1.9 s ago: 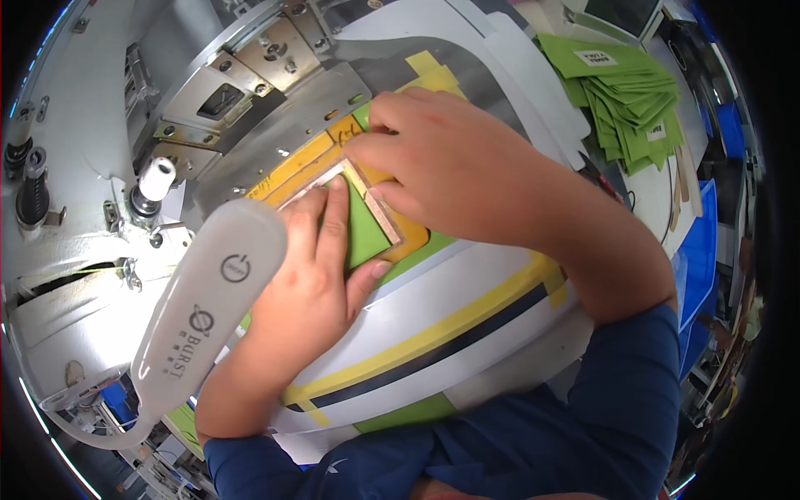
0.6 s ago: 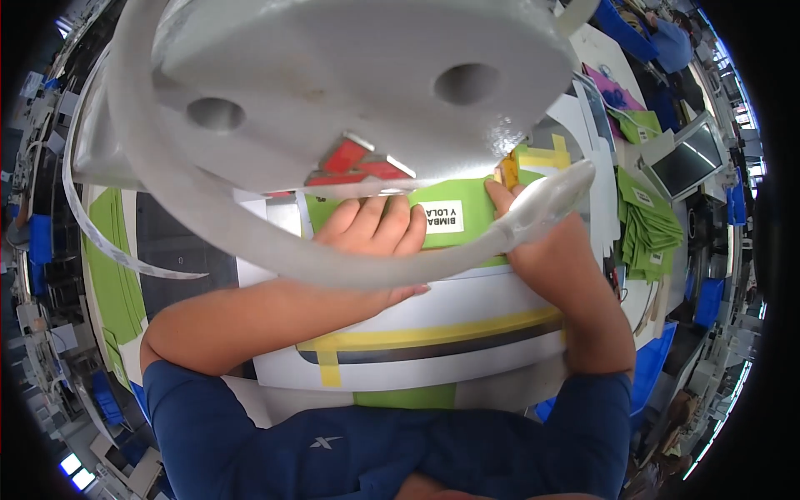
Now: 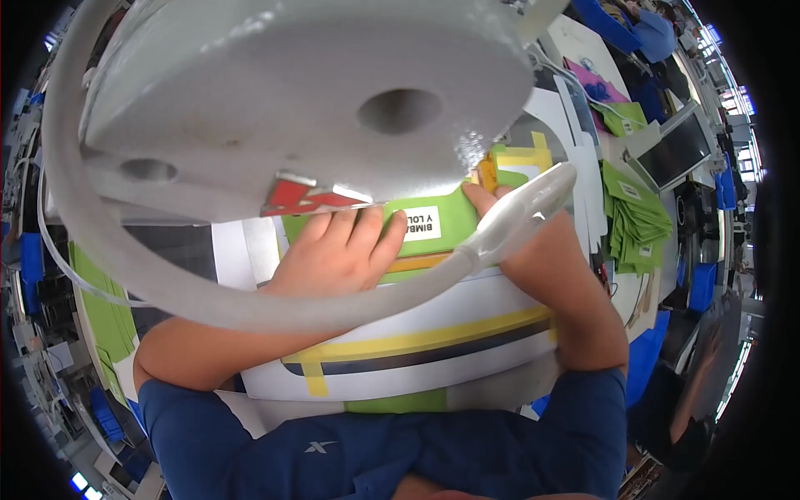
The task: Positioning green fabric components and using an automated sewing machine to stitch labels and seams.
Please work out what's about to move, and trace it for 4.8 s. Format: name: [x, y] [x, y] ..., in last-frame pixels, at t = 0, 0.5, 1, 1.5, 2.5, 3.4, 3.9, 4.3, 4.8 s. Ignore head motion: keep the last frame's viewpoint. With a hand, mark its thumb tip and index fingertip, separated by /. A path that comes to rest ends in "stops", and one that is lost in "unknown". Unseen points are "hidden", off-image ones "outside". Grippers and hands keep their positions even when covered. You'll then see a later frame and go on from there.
green fabric panel with labeled pocket: [406, 225] [395, 228] [354, 230] [319, 234] [324, 247] [317, 234] [314, 229] [308, 187] [303, 147]
left hand: [388, 293]/[383, 230] [375, 301]/[375, 223] [329, 307]/[332, 233] [309, 296]/[301, 226] [340, 250]/[337, 213] [337, 253]/[332, 206] [324, 249]/[318, 204] [312, 222]/[298, 185] [279, 192]/[265, 157]
right hand: [495, 228]/[494, 224] [476, 231]/[467, 222] [415, 212]/[423, 218] [410, 238]/[395, 216] [418, 288]/[411, 280] [422, 309]/[408, 291] [409, 311]/[397, 298] [394, 293]/[382, 279] [378, 284]/[371, 265]

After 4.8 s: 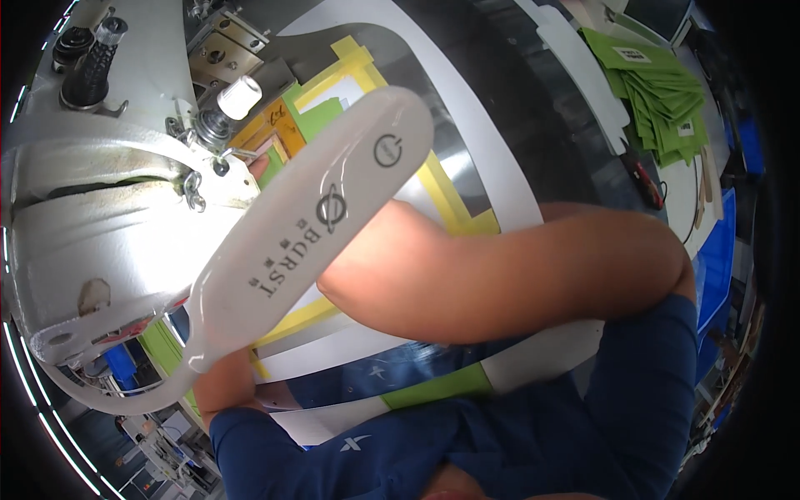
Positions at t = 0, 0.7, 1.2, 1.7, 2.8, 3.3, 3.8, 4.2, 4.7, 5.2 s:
green fabric panel with labeled pocket: [272, 167] [300, 169] [295, 198] [338, 146] [215, 367] [288, 467] hidden hidden hidden hidden
left hand: [270, 219]/[244, 194] [270, 216]/[254, 197] [214, 235]/[207, 223] [255, 206]/[243, 183] [194, 384]/[197, 383] [273, 471]/[280, 472] [212, 380]/[208, 376] [352, 263]/[340, 243] [411, 278]/[398, 262] [411, 279]/[403, 259]
right hand: [370, 280]/[359, 263] [402, 285]/[356, 248] [398, 275]/[371, 246] [424, 302]/[392, 268] [439, 279]/[428, 243] [443, 265]/[435, 239] [462, 272]/[458, 254] [581, 139]/[592, 134] [592, 94]/[602, 97] [590, 97]/[599, 98]

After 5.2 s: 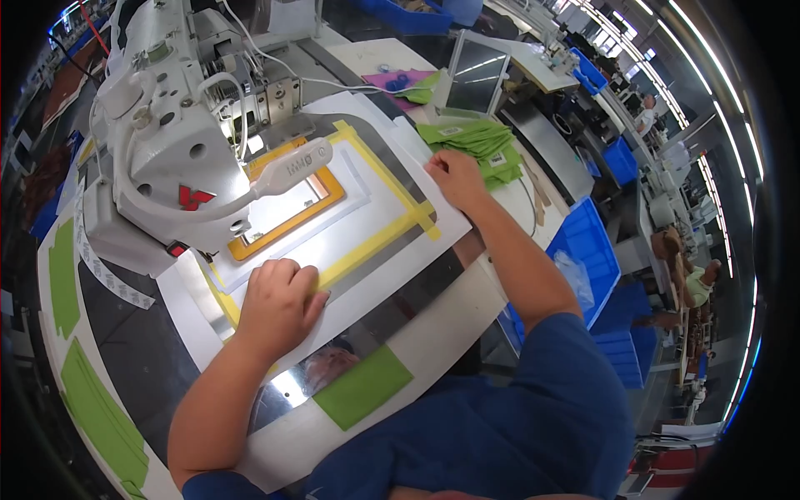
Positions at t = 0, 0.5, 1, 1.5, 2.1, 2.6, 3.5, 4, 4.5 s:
white backing sheet: [416, 150] [396, 156] [281, 210] [277, 206] [276, 200] [274, 203] [277, 202] [278, 206] [280, 211]
left hand: [320, 299]/[312, 282] [322, 300]/[315, 275] [295, 296]/[282, 278] [362, 322]/[335, 262] [351, 321]/[327, 257] [364, 301]/[340, 241] [360, 299]/[337, 236] [222, 356]/[193, 324] [102, 403]/[96, 398]
right hand: [426, 169]/[434, 169] [404, 171]/[409, 172] [332, 244]/[335, 239] [338, 233]/[335, 226] [338, 208]/[340, 203] [335, 190]/[338, 188] [331, 221]/[318, 207] [296, 241]/[294, 233] [336, 240]/[320, 217]

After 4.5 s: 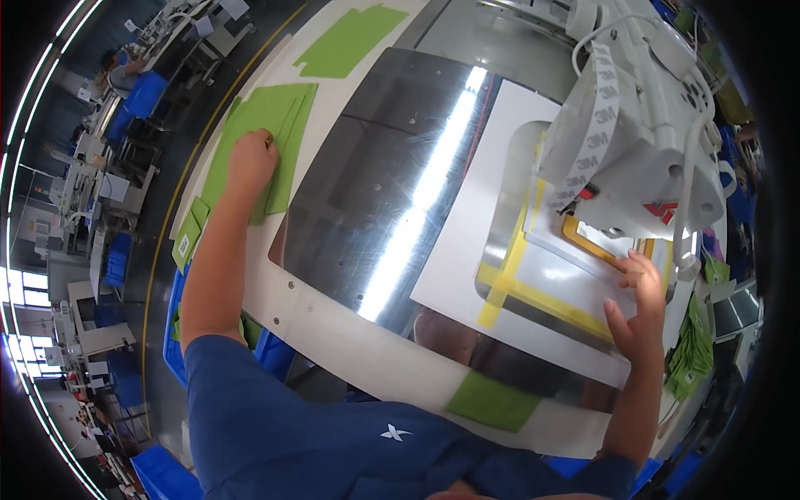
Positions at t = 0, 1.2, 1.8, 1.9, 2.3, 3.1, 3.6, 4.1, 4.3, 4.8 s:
plain green fabric panel: [265, 147] [250, 145] [431, 147] [473, 183] [478, 192] [583, 238] [599, 225] [593, 229] [595, 228] [589, 222]
left hand: [270, 144]/[268, 135] [236, 134]/[243, 124] [409, 225]/[416, 183] [436, 267]/[445, 216] [450, 297]/[458, 224] [497, 284]/[509, 227] [495, 309]/[527, 253] [488, 323]/[516, 267] [491, 320]/[516, 268] [485, 321]/[522, 260]
right hand: [608, 304]/[620, 279] [591, 328]/[604, 301] [568, 332]/[582, 306] [555, 330]/[567, 301] [515, 311]/[526, 272] [620, 327]/[636, 300] [615, 334]/[624, 326] [604, 343]/[618, 333] [621, 330]/[634, 327] [607, 333]/[621, 327]

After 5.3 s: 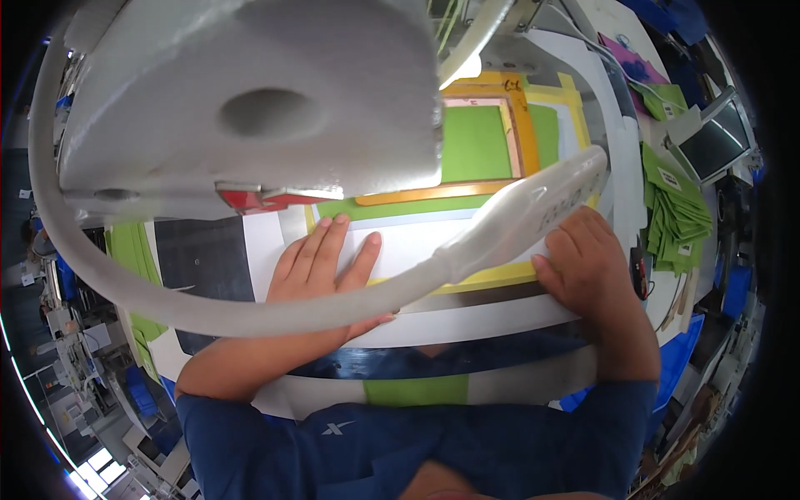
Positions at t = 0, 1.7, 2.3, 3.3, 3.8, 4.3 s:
green labeled pocket piece: [669, 180] [442, 153] [424, 144] hidden hidden hidden
left hand: [380, 320]/[371, 248] [403, 267]/[390, 205] [399, 253]/[387, 181] [403, 292]/[366, 183] [402, 289]/[362, 181] [408, 283]/[374, 186]
right hand: [543, 260]/[557, 248] [455, 138]/[444, 129] [440, 144]/[434, 127] [401, 137]/[396, 133] [408, 129]/[396, 128] [409, 135]/[406, 125]

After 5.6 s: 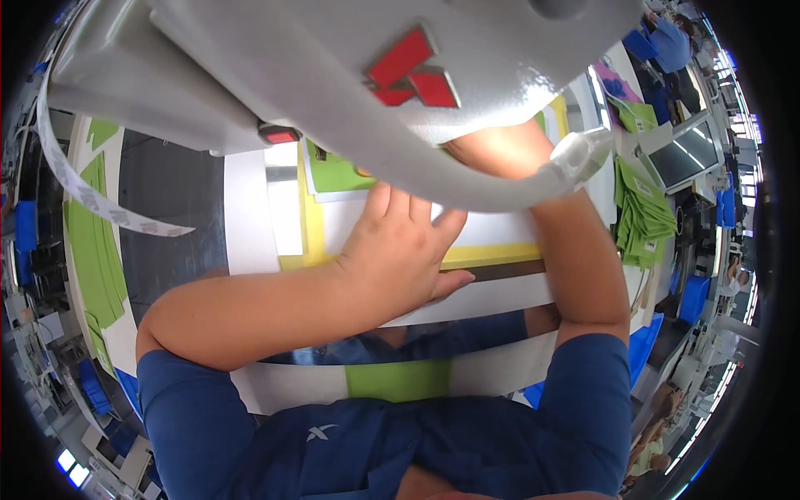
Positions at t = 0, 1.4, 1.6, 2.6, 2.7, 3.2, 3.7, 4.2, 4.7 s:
green labeled pocket piece: hidden hidden hidden [419, 191] [416, 188] [438, 184] [432, 165] [479, 207] [469, 200]
left hand: [460, 277]/[461, 193] [451, 269]/[455, 179] [452, 275]/[451, 181] [444, 339]/[461, 254] [443, 341]/[460, 258] [439, 308]/[435, 227] [417, 236]/[423, 170] [455, 208]/[482, 157] [455, 203]/[481, 158]
right hand: [447, 133]/[446, 120] [418, 131]/[398, 93] [413, 128]/[392, 91] [433, 165]/[417, 149] [433, 165]/[407, 141] [499, 194]/[509, 175] [497, 197]/[501, 166] [510, 218]/[501, 182] [491, 223]/[490, 184]

